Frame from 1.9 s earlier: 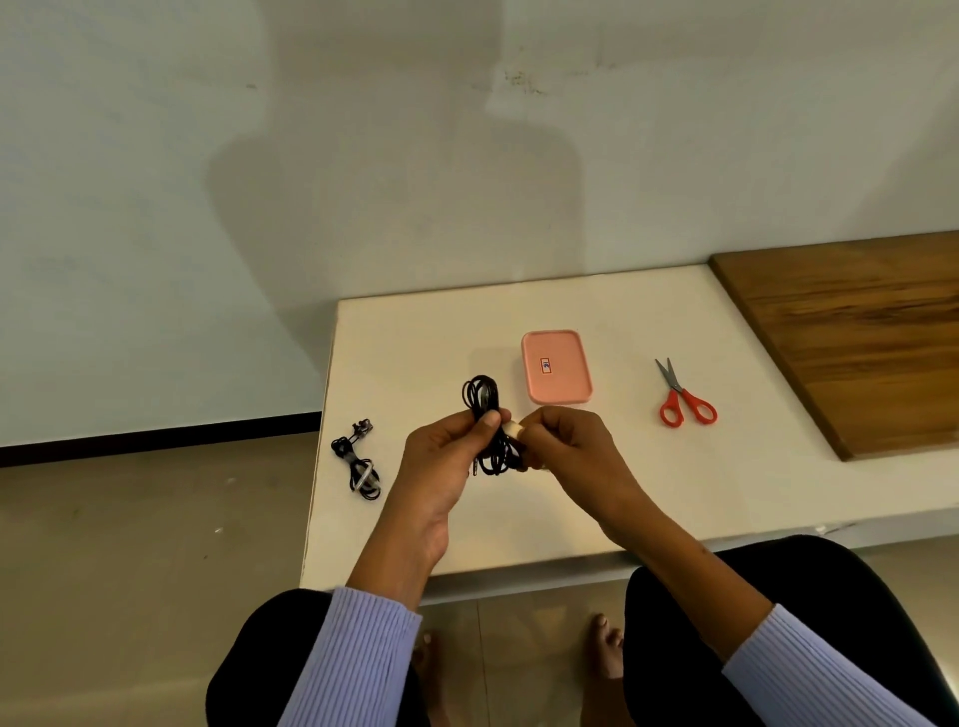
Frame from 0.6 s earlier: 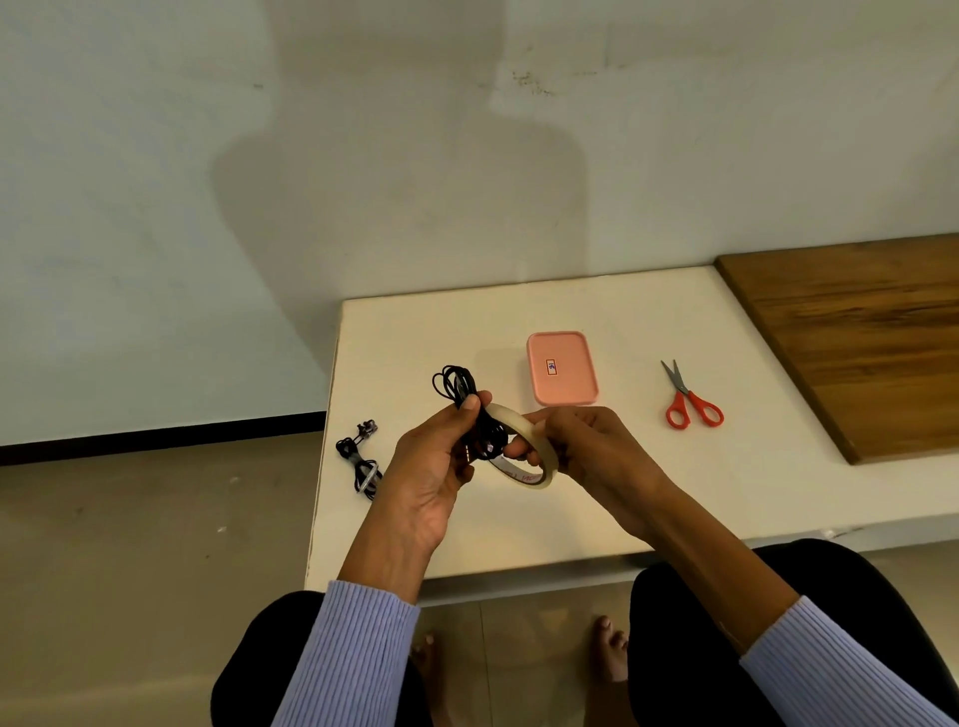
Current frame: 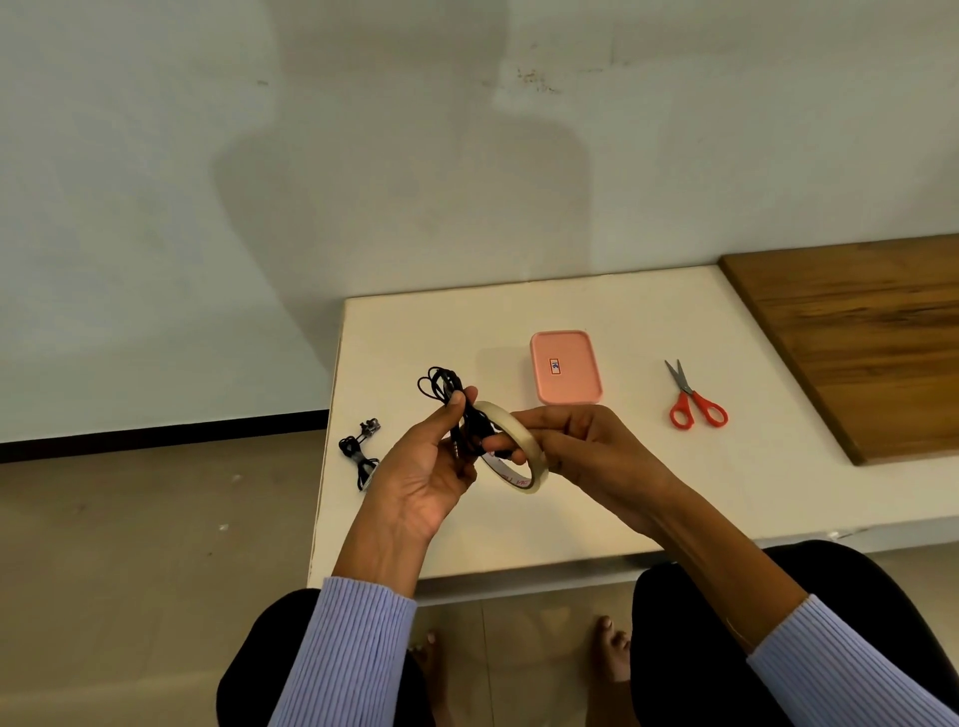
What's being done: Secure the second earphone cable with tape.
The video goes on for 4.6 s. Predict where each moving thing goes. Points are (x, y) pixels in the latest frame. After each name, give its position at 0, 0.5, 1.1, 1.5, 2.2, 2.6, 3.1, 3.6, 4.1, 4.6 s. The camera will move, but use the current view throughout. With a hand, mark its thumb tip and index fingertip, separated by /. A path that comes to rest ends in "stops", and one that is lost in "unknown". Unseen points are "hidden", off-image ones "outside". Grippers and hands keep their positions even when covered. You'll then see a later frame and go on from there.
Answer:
coiled black earphones: (462, 412) (470, 413) (459, 412) (502, 421) (488, 412) (475, 413) (460, 410) (479, 411) (450, 408) (488, 419)
roll of clear tape: (511, 445) (519, 441) (510, 440) (540, 449) (530, 446) (525, 443) (509, 442) (526, 441) (504, 431) (530, 449)
left hand: (471, 398)/(482, 397) (477, 399)/(492, 399) (467, 394)/(478, 391) (509, 411)/(523, 408) (491, 402)/(506, 401) (481, 400)/(497, 400) (468, 395)/(479, 394) (482, 400)/(496, 397) (460, 389)/(469, 386) (495, 404)/(510, 403)
right hand: (528, 444)/(489, 428) (531, 411)/(520, 448) (532, 443)/(500, 432) (527, 420)/(520, 449) (542, 426)/(515, 448) (546, 425)/(512, 437) (531, 446)/(495, 430) (522, 412)/(524, 454) (531, 434)/(505, 433) (523, 425)/(512, 445)

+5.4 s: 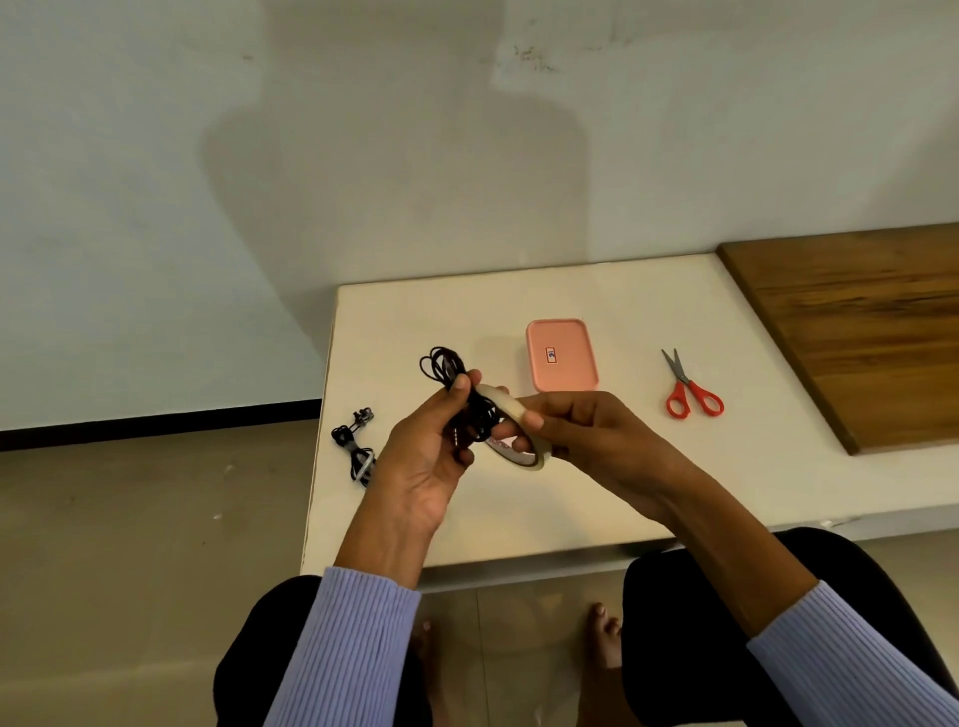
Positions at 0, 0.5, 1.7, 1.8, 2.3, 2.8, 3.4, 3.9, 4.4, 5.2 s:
coiled black earphones: (463, 396) (496, 409) (462, 400) (462, 400) (468, 403) (455, 404) (463, 419) (487, 405) (489, 402) (477, 404)
roll of clear tape: (512, 427) (542, 437) (511, 427) (511, 427) (520, 427) (507, 422) (532, 402) (529, 427) (523, 431) (499, 440)
left hand: (472, 380)/(486, 378) (505, 400)/(516, 394) (470, 385)/(482, 384) (470, 385)/(482, 384) (475, 390)/(484, 388) (463, 388)/(472, 385) (470, 407)/(477, 402) (493, 394)/(505, 388) (500, 392)/(511, 384) (484, 389)/(491, 380)
right hand: (524, 415)/(497, 422) (522, 412)/(515, 436) (529, 414)/(496, 434) (528, 413)/(493, 427) (542, 407)/(515, 434) (538, 417)/(503, 409) (555, 385)/(527, 391) (538, 408)/(517, 442) (534, 409)/(503, 427) (512, 436)/(501, 414)

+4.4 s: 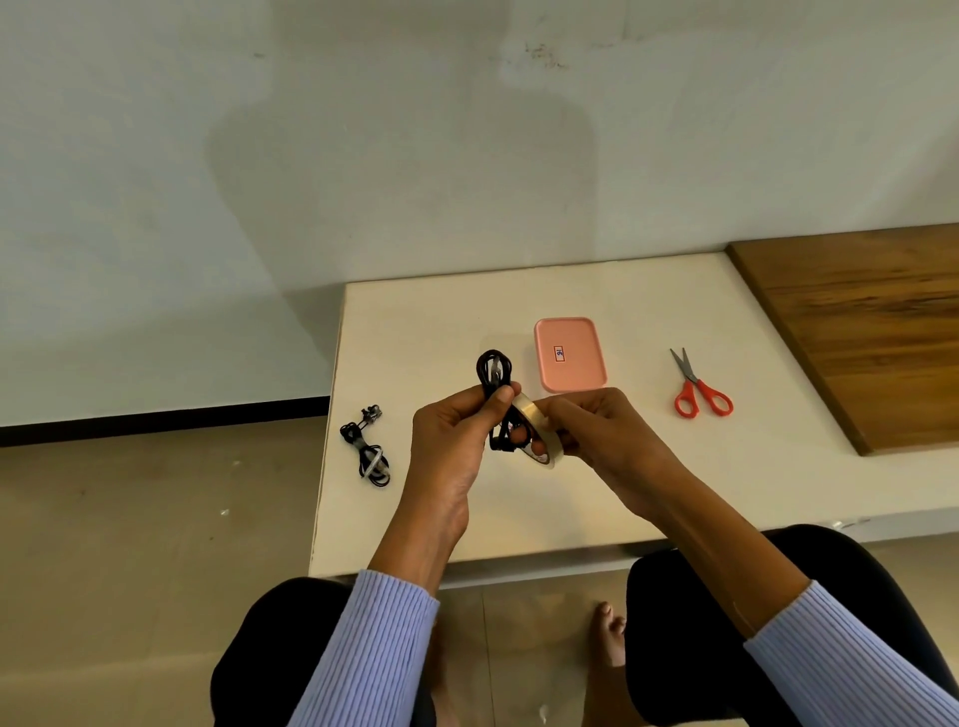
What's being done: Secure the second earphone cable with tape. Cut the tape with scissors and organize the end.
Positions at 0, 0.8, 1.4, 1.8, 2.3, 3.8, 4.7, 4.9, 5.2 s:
coiled black earphones: (499, 400) (486, 402) (458, 400) (467, 412) (518, 446) (498, 435) (569, 410) (571, 400) (576, 405)
roll of clear tape: (532, 429) (509, 437) (501, 426) (526, 463) (537, 477) (555, 466) (587, 492) (590, 481) (594, 481)
red-handled scissors: (695, 384) (695, 384) (695, 384) (695, 384) (695, 384) (695, 384) (701, 386) (660, 412) (639, 443)
left hand: (510, 390)/(520, 382) (494, 387)/(501, 378) (468, 386)/(476, 387) (476, 404)/(487, 398) (526, 438)/(545, 430) (521, 428)/(537, 424) (596, 411)/(596, 402) (594, 404)/(595, 392) (597, 406)/(598, 394)
right hand: (543, 407)/(512, 425) (522, 435)/(511, 412) (533, 435)/(530, 431) (528, 426)/(523, 424) (532, 423)/(536, 422) (554, 456)/(542, 454) (661, 423)/(677, 394) (647, 455)/(651, 423) (644, 466)/(643, 454)

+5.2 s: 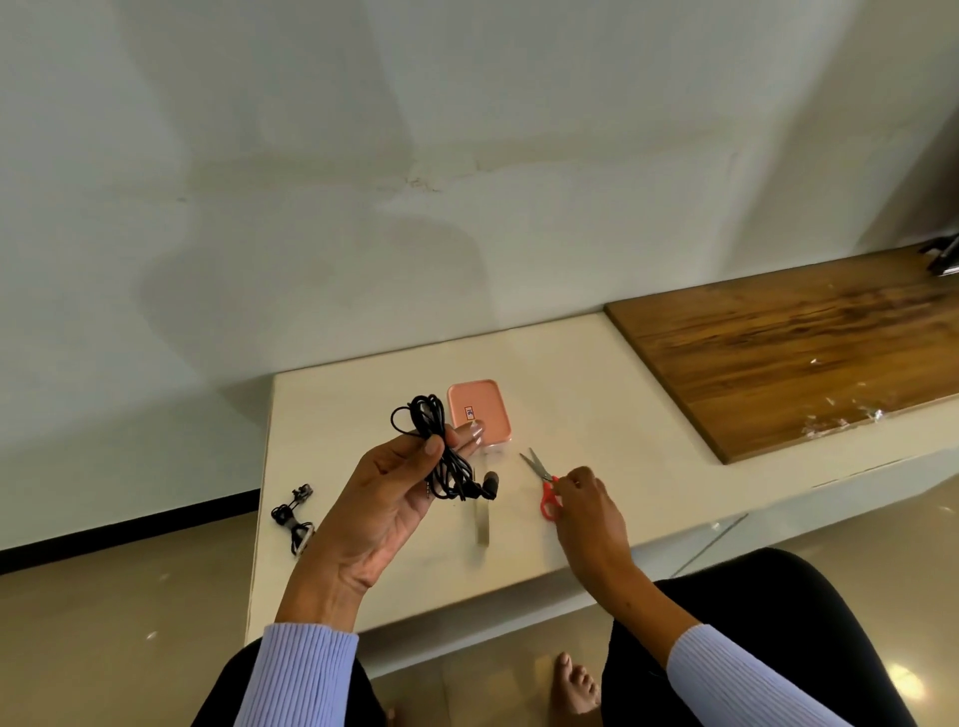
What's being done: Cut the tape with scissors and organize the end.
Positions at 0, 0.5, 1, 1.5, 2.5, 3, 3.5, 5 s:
coiled black earphones: (441, 450) (423, 453) (417, 453) (420, 450) (403, 435) (386, 431) (383, 434) (412, 434)
roll of clear tape: (482, 514) (484, 514) (462, 505) (457, 501) (449, 491) (534, 433) stops
red-handled scissors: (547, 483) (539, 488) (537, 453) (495, 504) (488, 489) (514, 478) (545, 481) (583, 432)
left hand: (448, 447)/(463, 440) (443, 442)/(451, 445) (436, 441)/(440, 446) (438, 443)/(436, 441) (419, 427)/(419, 420) (396, 421)/(399, 411) (396, 424)/(402, 414) (421, 426)/(426, 418)
right hand: (551, 502)/(551, 492) (540, 495)/(552, 486) (515, 472)/(505, 471) (497, 485)/(440, 524) (472, 481)/(454, 512) (487, 482)/(528, 475) (535, 487)/(558, 483) (582, 443)/(601, 445)

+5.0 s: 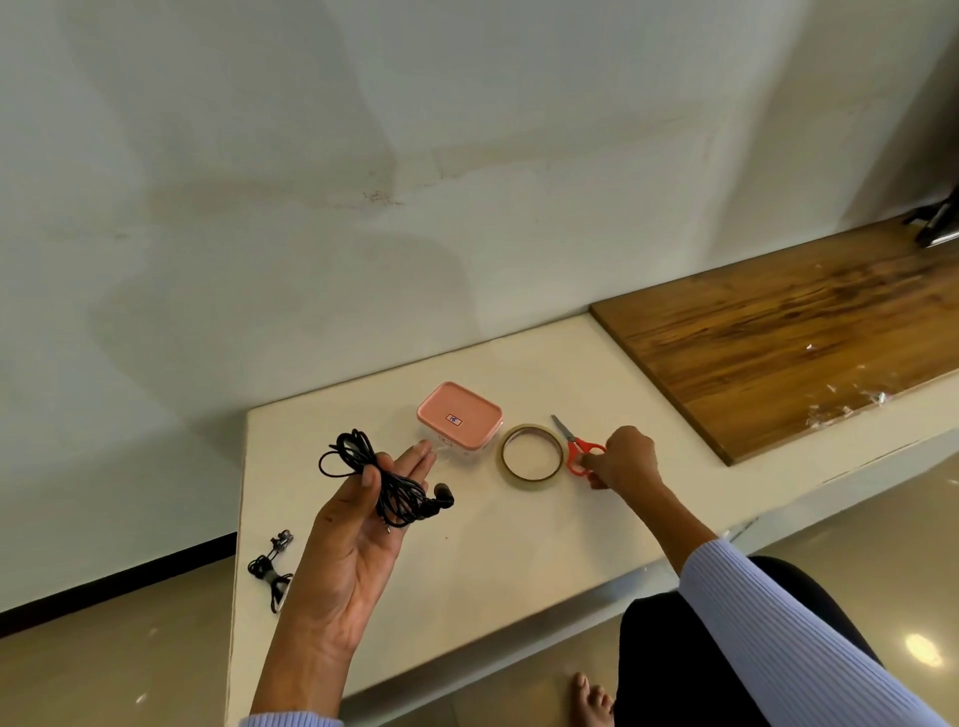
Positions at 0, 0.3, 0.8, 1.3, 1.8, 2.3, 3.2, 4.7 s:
coiled black earphones: (382, 483) (379, 479) (373, 481) (373, 485) (378, 486) (367, 486) (398, 507) (407, 498)
left hand: (389, 475)/(399, 460) (388, 468)/(400, 458) (383, 467)/(400, 459) (379, 469)/(398, 462) (389, 473)/(409, 462) (377, 473)/(395, 463) (406, 497)/(418, 495) (392, 480)/(423, 501)
right hand: (577, 457)/(597, 456) (539, 472)/(560, 460) (467, 443)/(438, 472) (445, 472)/(449, 458) (454, 460)/(436, 468) (443, 484)/(442, 471) (431, 498)/(435, 497) (425, 493)/(427, 482)

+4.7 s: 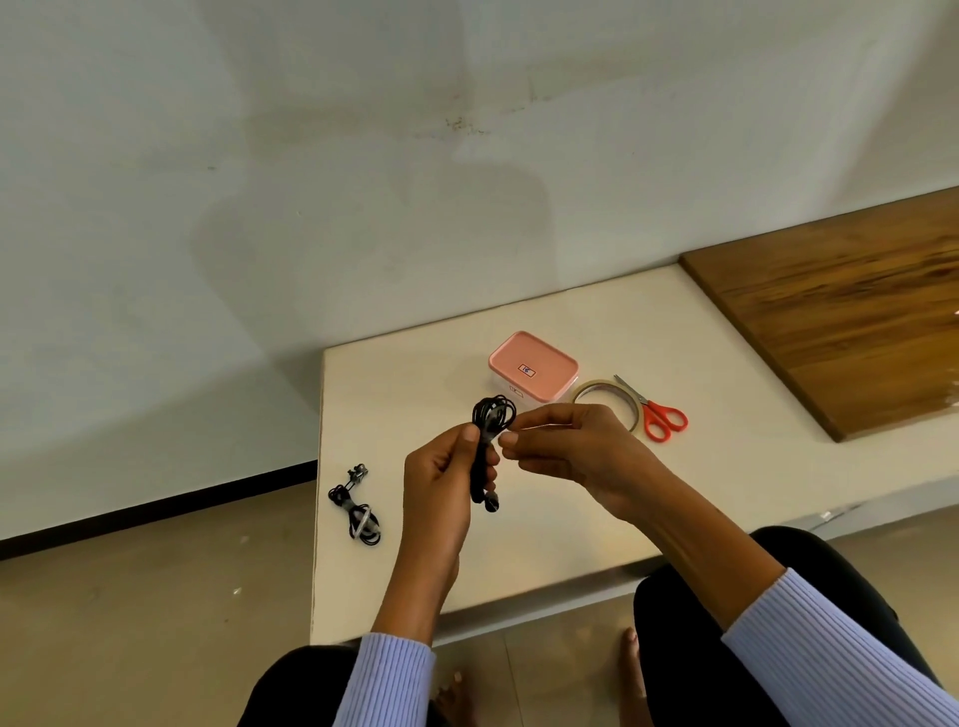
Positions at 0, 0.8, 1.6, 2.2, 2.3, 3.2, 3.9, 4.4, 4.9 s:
coiled black earphones: (485, 445) (498, 454) (489, 452) (495, 445) (495, 451) (485, 448) (488, 438) (487, 443) (423, 481)
left hand: (470, 426)/(501, 450) (494, 430)/(515, 423) (487, 436)/(509, 454) (488, 424)/(519, 462) (486, 427)/(520, 458) (486, 426)/(504, 449) (484, 426)/(509, 445) (467, 426)/(496, 444) (331, 471)/(351, 480)
right hand: (504, 442)/(505, 432) (503, 447)/(497, 457) (500, 444)/(494, 448) (502, 433)/(493, 446) (500, 438)/(496, 448) (501, 433)/(487, 442) (504, 429)/(496, 434) (491, 427)/(480, 439) (395, 468)/(429, 466)

